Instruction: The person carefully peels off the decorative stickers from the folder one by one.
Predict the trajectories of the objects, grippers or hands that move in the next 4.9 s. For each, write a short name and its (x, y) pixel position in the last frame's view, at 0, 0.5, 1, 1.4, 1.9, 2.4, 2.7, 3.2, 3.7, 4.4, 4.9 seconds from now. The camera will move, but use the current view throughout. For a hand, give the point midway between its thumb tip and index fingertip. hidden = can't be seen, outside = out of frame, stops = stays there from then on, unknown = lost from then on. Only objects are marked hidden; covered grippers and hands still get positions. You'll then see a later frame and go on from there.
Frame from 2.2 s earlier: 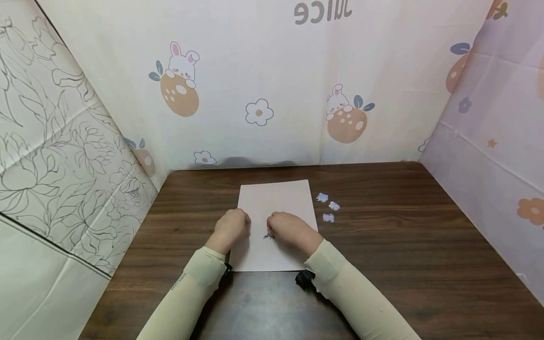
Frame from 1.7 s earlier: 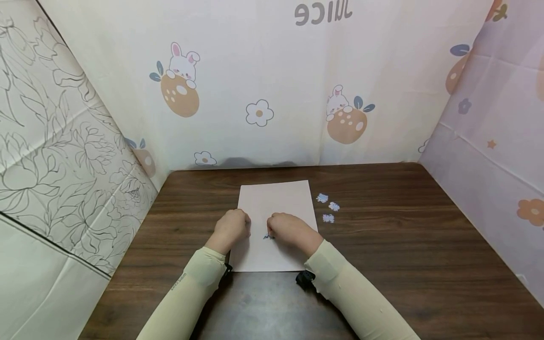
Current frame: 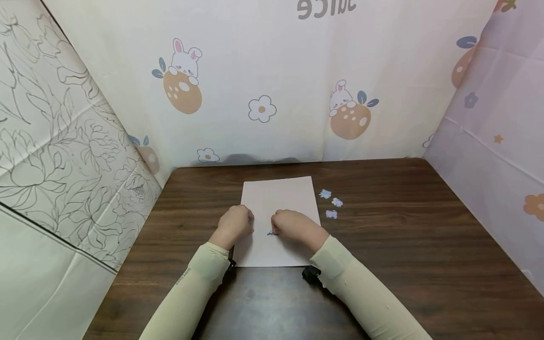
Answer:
small blue and white cartoon sticker: (271, 232) (273, 233) (274, 233) (275, 234) (276, 234) (277, 233) (277, 233) (278, 233) stops
right hand: (284, 230) (287, 231) (288, 231) (289, 231) (290, 231) (292, 232) (292, 232) (294, 233) (295, 234) stops

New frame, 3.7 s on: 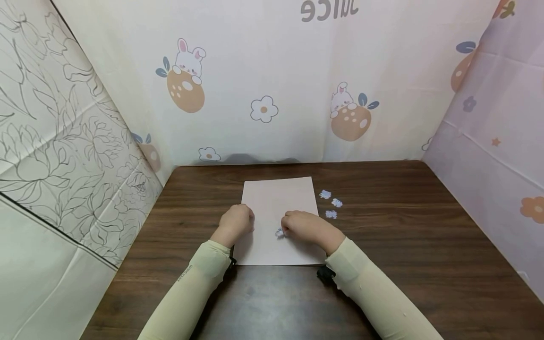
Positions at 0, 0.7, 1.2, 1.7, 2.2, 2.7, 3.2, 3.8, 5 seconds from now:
small blue and white cartoon sticker: (280, 232) (281, 233) (283, 233) (283, 234) (285, 233) (286, 234) (289, 233) (291, 233) (301, 234)
right hand: (295, 233) (296, 233) (299, 234) (299, 235) (301, 234) (302, 234) (305, 234) (308, 235) (318, 237)

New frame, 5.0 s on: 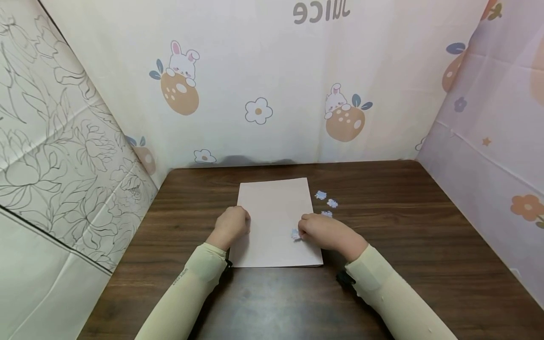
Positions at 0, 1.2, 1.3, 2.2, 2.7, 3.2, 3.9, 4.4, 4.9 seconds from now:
small blue and white cartoon sticker: (296, 235) (302, 235) (303, 234) (310, 234) (314, 233) (316, 232) (323, 233) (328, 234) (332, 234)
right hand: (313, 238) (319, 239) (320, 238) (328, 239) (332, 238) (334, 238) (341, 238) (345, 238) (349, 238)

